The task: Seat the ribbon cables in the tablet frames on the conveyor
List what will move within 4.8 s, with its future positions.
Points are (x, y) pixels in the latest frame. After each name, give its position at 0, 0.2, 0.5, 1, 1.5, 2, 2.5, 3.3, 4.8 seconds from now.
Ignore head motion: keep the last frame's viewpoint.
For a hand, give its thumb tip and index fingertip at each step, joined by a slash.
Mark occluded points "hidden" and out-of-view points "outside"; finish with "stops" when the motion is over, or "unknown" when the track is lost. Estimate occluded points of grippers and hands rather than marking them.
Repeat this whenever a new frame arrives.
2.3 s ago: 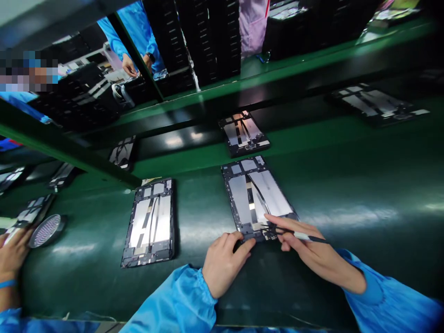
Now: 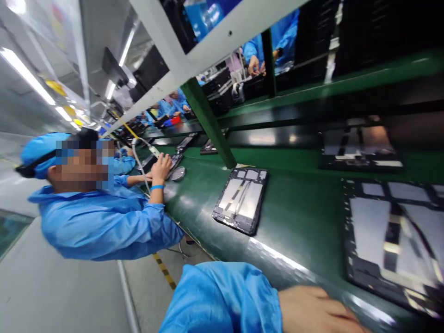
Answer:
open tablet frame with ribbon cables: (395, 242) (395, 242) (395, 242) (395, 242) (391, 231) (388, 231) (389, 231) (384, 233) (354, 141)
black tweezers with white label: hidden outside outside outside (425, 249) (425, 250) (427, 250) outside outside
left hand: outside outside outside outside (344, 276)/(357, 276) (343, 276)/(359, 276) (344, 276)/(360, 276) (339, 272)/(367, 278) (352, 167)/(351, 155)

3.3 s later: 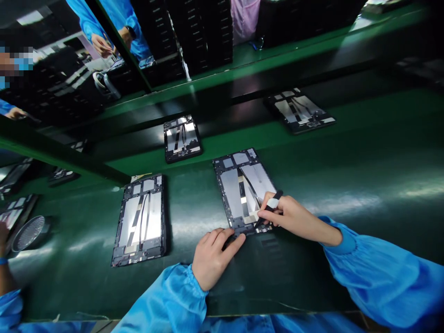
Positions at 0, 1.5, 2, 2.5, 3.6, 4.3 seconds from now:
open tablet frame with ribbon cables: (246, 191) (218, 132) (195, 130) stops
open tablet frame with ribbon cables: (182, 138) (182, 138) (209, 168) (227, 188) (255, 196) (248, 193)
black tweezers with white label: (271, 204) (288, 182) (274, 174) (275, 172) (276, 234) (257, 234)
left hand: (231, 243)/(243, 235) (218, 153)/(215, 144) unknown
right hand: (255, 212)/(262, 216) (274, 178)/(265, 177) (262, 170)/(253, 169) (269, 167)/(261, 159) (260, 228)/(249, 216) (246, 229)/(236, 221)

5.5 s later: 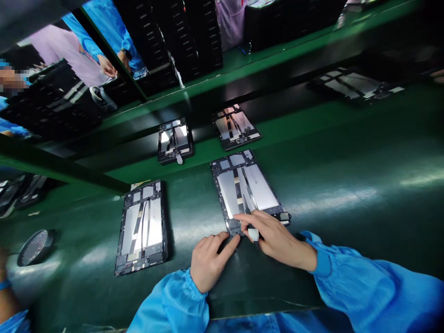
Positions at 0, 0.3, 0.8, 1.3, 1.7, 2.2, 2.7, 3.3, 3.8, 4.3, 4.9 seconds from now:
black tweezers with white label: (253, 234) (253, 234) (262, 234) (276, 239) (285, 230) (274, 241) (301, 227) (288, 229) (290, 229) (287, 230) (249, 201)
left hand: (227, 245)/(238, 235) (228, 243)/(238, 236) (230, 243)/(240, 232) (232, 243)/(241, 233) (229, 246)/(240, 236) (229, 246)/(238, 238) (264, 280)/(272, 268) (267, 279)/(273, 263) (268, 279)/(273, 264) (269, 280)/(273, 264) (234, 247)/(238, 240)
right hand: (259, 231)/(232, 217) (260, 232)/(233, 216) (256, 228)/(239, 214) (261, 234)/(251, 233) (266, 228)/(256, 228) (258, 239)/(250, 237) (278, 234)/(281, 238) (272, 234)/(278, 238) (271, 234)/(277, 238) (272, 236)/(278, 241) (234, 215)/(243, 212)

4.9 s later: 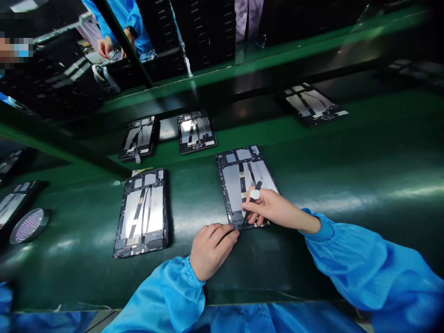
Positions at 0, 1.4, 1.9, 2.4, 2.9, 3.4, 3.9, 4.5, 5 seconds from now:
open tablet frame with ribbon cables: (247, 186) (247, 184) (248, 183) (250, 181) (258, 180) (211, 117) stops
open tablet frame with ribbon cables: (196, 131) (196, 131) (196, 131) (196, 131) (196, 131) (163, 128) (165, 129) (261, 184) (263, 189)
black tweezers with white label: (254, 195) (275, 201) (274, 201) (274, 201) (311, 190) (288, 182) (284, 175) (295, 189) (306, 217)
left hand: (235, 239)/(239, 232) (231, 238)/(240, 228) (231, 236)/(244, 227) (239, 235)/(249, 225) (250, 231)/(250, 214) (184, 135)/(179, 133) (146, 133)/(146, 137) (224, 196)/(218, 184) (235, 230)/(232, 210)
right hand: (238, 208)/(246, 206) (258, 206)/(263, 212) (256, 208)/(262, 212) (256, 207)/(262, 213) (294, 182)/(296, 188) (273, 177)/(265, 177) (272, 170)/(260, 170) (280, 189)/(279, 173) (290, 218)/(288, 196)

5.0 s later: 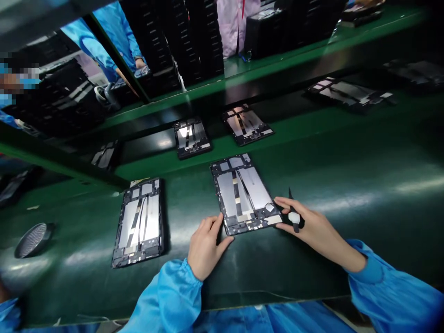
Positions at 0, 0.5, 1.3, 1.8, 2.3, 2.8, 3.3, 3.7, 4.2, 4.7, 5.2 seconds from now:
black tweezers with white label: (294, 217) (256, 227) (251, 229) (251, 232) (274, 228) (279, 231) (268, 236) (285, 228) (280, 232) (261, 202) (246, 202)
left hand: (229, 235)/(225, 215) (234, 230)/(236, 231) (235, 232)/(235, 234) (226, 243)/(235, 233) (228, 243)/(237, 231) (228, 243)/(238, 231) (227, 243)/(236, 234) (236, 252)/(245, 241) (253, 265)/(266, 259) (239, 250)/(244, 244) (232, 244)/(234, 238)
right hand: (279, 219)/(277, 199) (243, 225)/(234, 220) (244, 227)/(231, 219) (251, 230)/(230, 219) (257, 226)/(243, 216) (261, 229)/(254, 229) (254, 236)/(246, 234) (263, 233)/(261, 235) (264, 238)/(271, 243) (245, 212)/(254, 214) (232, 214)/(241, 215)

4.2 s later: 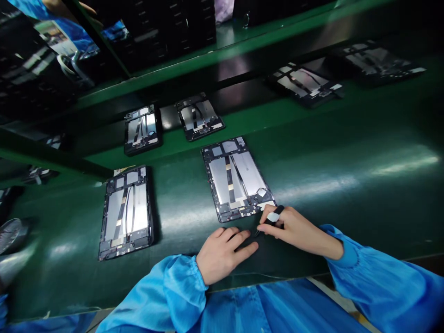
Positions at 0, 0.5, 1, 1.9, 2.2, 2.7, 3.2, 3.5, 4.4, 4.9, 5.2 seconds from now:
open tablet frame with ribbon cables: (236, 179) (233, 178) (231, 178) (231, 178) (231, 177) (231, 177) (230, 176) (230, 176) (214, 123) (209, 117) (208, 115)
open tablet frame with ribbon cables: (199, 117) (199, 117) (199, 117) (199, 117) (199, 117) (199, 117) (199, 117) (199, 117) (199, 117) (152, 125) (149, 125)
black tweezers with white label: (272, 217) (254, 189) (239, 188) (249, 184) (255, 192) (256, 193) (256, 191) (255, 192) (275, 173) (257, 173) (218, 148)
left hand: (244, 249)/(257, 243) (231, 236)/(237, 230) (224, 230)/(226, 224) (219, 231)/(229, 221) (219, 229)/(229, 220) (219, 229)/(231, 219) (219, 227)/(231, 218) (219, 227)/(231, 217) (216, 154)/(218, 145) (141, 135)/(136, 136) (132, 131)/(131, 134)
right hand: (256, 224)/(262, 228) (238, 200)/(247, 200) (224, 201)/(233, 202) (233, 195)/(240, 198) (241, 199)/(246, 205) (241, 199)/(245, 205) (241, 198)/(246, 204) (241, 198)/(246, 205) (263, 168)/(254, 164) (249, 168)/(240, 163) (219, 149)/(211, 145)

